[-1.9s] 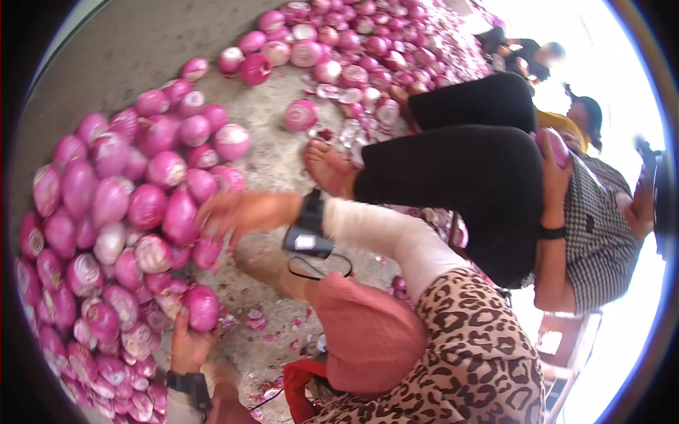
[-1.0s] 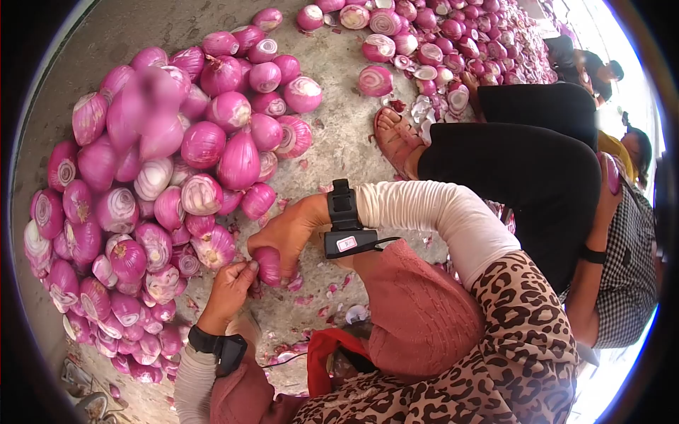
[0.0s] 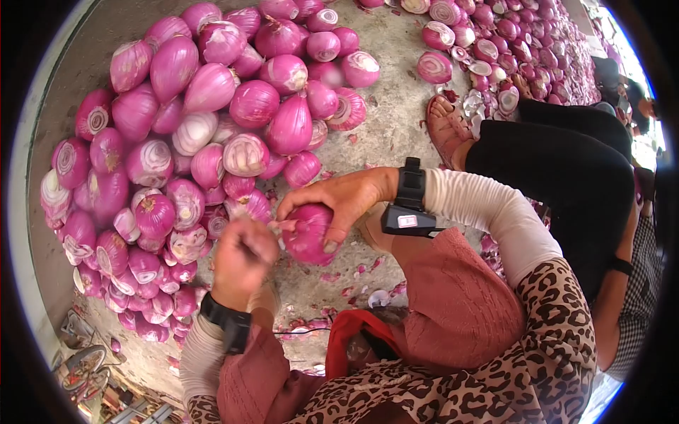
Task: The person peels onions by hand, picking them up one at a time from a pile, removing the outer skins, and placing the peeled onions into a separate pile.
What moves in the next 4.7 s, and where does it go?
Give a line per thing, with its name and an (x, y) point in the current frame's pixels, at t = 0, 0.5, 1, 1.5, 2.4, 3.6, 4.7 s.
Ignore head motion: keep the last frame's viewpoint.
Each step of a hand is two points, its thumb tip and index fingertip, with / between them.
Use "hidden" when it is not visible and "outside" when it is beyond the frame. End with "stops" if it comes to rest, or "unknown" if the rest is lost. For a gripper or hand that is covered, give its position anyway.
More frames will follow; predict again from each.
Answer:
round red onion with loose skin: (310, 233) (408, 63) (402, 16) stops
large round red onion: (646, 201) (646, 201) (646, 201) (646, 201) (454, 201) (426, 174) (308, 220)
left hand: (244, 215)/(254, 235) (246, 223)/(251, 219) (241, 225)/(246, 220) unknown
right hand: (333, 246)/(285, 219) (419, 53)/(402, 58) (344, 112)/(342, 79) (336, 122)/(330, 85) (455, 202)/(454, 191) (444, 161)/(434, 159) (340, 227)/(276, 179)

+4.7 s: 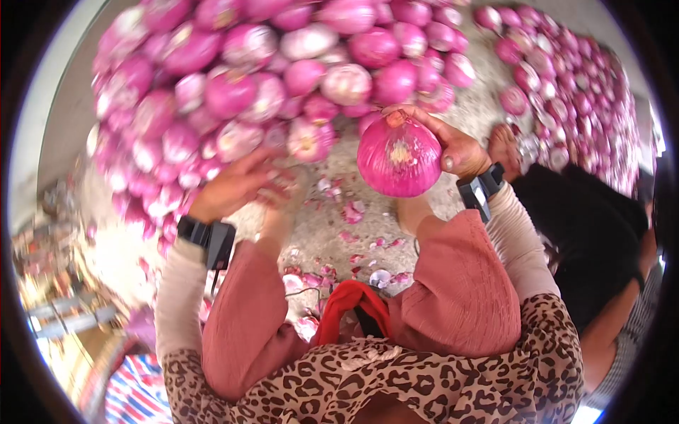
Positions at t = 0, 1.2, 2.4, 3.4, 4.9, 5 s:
large round red onion: (399, 156) (233, 359) hidden hidden hidden hidden
cut red onion with white layers: (376, 125) (376, 125) (376, 125) (373, 126) (372, 142) (368, 150)
left hand: (274, 172)/(287, 152) (234, 360)/(239, 353) (280, 189)/(287, 171) (304, 177)/(308, 157) (314, 182)/(319, 168) (314, 181)/(320, 163)
right hand: (452, 161)/(390, 108) (293, 196)/(291, 180) (405, 89)/(417, 80) (387, 139)/(381, 114) (381, 152)/(365, 120) (376, 153)/(363, 123)

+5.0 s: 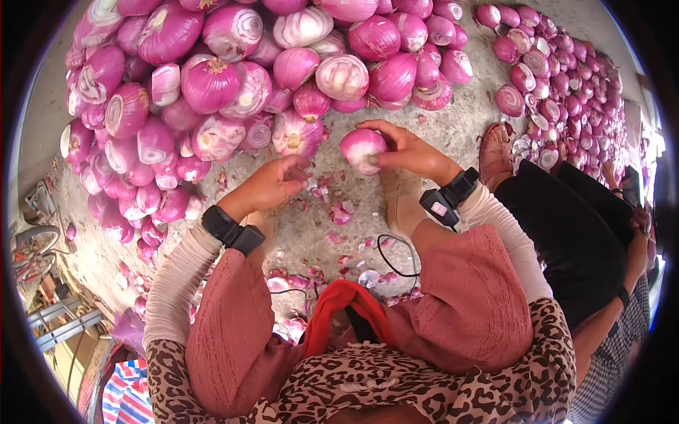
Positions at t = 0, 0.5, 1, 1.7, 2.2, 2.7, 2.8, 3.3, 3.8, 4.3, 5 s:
cut red onion with white layers: (363, 151) (355, 162) (354, 150) (360, 144) (367, 162) (394, 168) (415, 137) (495, 61) (483, 27) stops
large teardrop-shaped red onion: (393, 78) (393, 78) (393, 78) (393, 78) (393, 78) (393, 78) (393, 78) (393, 78) (389, 78) (399, 79) (417, 101)
left hand: (303, 183)/(309, 162) (337, 185)/(342, 135) (353, 154)/(334, 126) (384, 196)/(407, 184) (385, 235)/(403, 217) (362, 212)/(373, 201) (324, 209)/(332, 191) (305, 183)/(304, 170) (302, 182)/(302, 168) (302, 179)/(305, 166) (357, 149)/(364, 145)
right hand: (373, 154)/(358, 120) (381, 136)/(346, 162) (381, 125)/(346, 142) (391, 143)/(347, 138) (386, 151)/(356, 133) (416, 146)/(381, 140) (448, 118)/(409, 116) (509, 62)/(498, 62) (390, 108)/(387, 64) (398, 100)/(411, 56) (466, 105)/(420, 76)

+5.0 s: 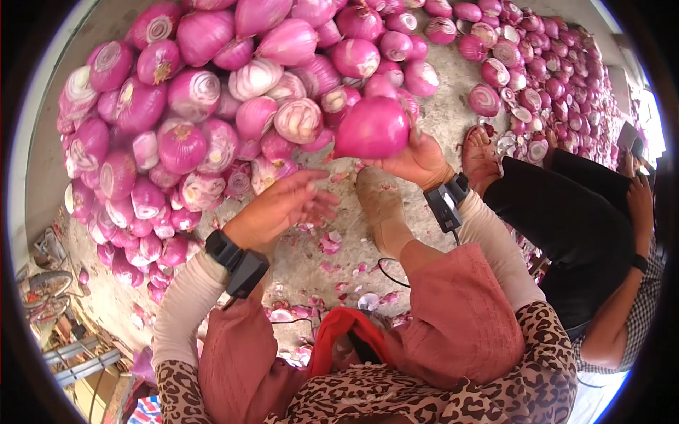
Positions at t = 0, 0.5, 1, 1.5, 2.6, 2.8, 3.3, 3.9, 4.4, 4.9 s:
large teardrop-shaped red onion: (372, 128) (339, 177) (351, 176) (358, 194) (351, 181) (342, 179) (332, 184) (328, 188) (345, 181) (350, 181)
left hand: (316, 189)/(327, 182) (296, 174)/(304, 158) (301, 181)/(305, 181) (313, 198)/(315, 204) (304, 187)/(311, 187) (295, 186)/(300, 184) (286, 183)/(289, 182) (284, 188)/(286, 184) (294, 190)/(297, 186) (303, 186)/(301, 189)
right hand: (416, 125)/(370, 104) (379, 202)/(329, 135) (379, 166)/(346, 142) (389, 188)/(351, 165) (368, 210)/(342, 159) (361, 203)/(332, 167) (348, 206)/(322, 191) (340, 209)/(320, 200) (357, 203)/(337, 150) (360, 182)/(340, 147)

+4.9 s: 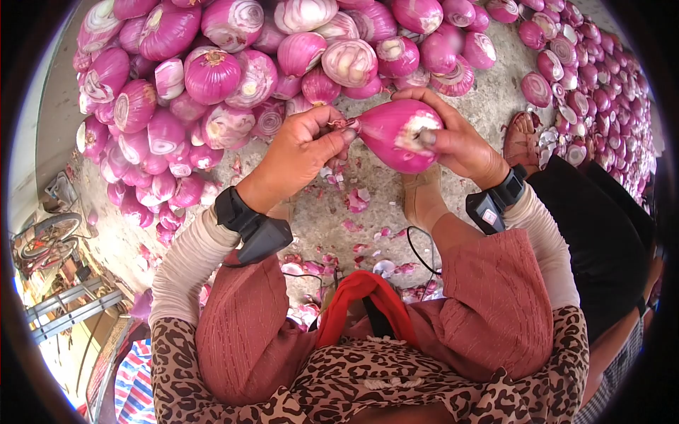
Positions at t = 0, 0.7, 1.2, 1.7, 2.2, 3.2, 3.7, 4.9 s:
large teardrop-shaped red onion: (401, 136) (425, 146) (424, 146) (415, 151) (418, 138) (409, 149) (407, 148) (547, 75)
left hand: (351, 131)/(347, 134) (352, 151)/(354, 151) (346, 152)/(349, 150) (358, 152)/(353, 157) (363, 163)/(353, 166) (357, 147)/(355, 146) (349, 155)/(346, 155) (311, 175)/(307, 171)
right hand: (418, 137)/(397, 96) (425, 134)/(398, 117) (428, 130)/(401, 118) (429, 110)/(387, 127) (425, 161)/(399, 103) (413, 145)/(391, 126) (408, 165)/(394, 118) (543, 84)/(533, 74)

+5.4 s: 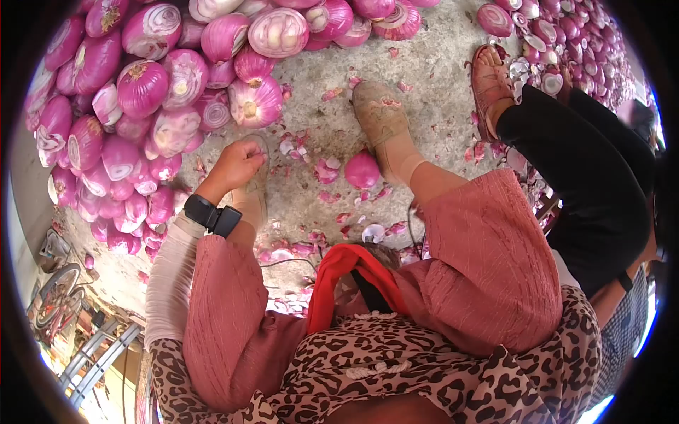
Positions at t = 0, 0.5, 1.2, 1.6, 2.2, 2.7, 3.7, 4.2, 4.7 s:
small round red onion: (362, 171) (372, 165) (428, 115) (466, 81) (433, 90) (414, 81) (485, 16) hidden hidden
left hand: (263, 156)/(255, 159) (260, 161)/(258, 159) (263, 175)/(265, 161) (267, 177)/(269, 161) (268, 179)/(272, 162) (267, 180)/(271, 163) (263, 176)/(271, 161) (266, 172)/(267, 169) (268, 173)/(268, 164)
right hand: (399, 177)/(394, 169) (366, 102)/(360, 92) (389, 129)/(385, 118) (446, 96)/(440, 76) (402, 114)/(403, 79) (386, 99)/(393, 72) (493, 12)/(464, 4) outside outside

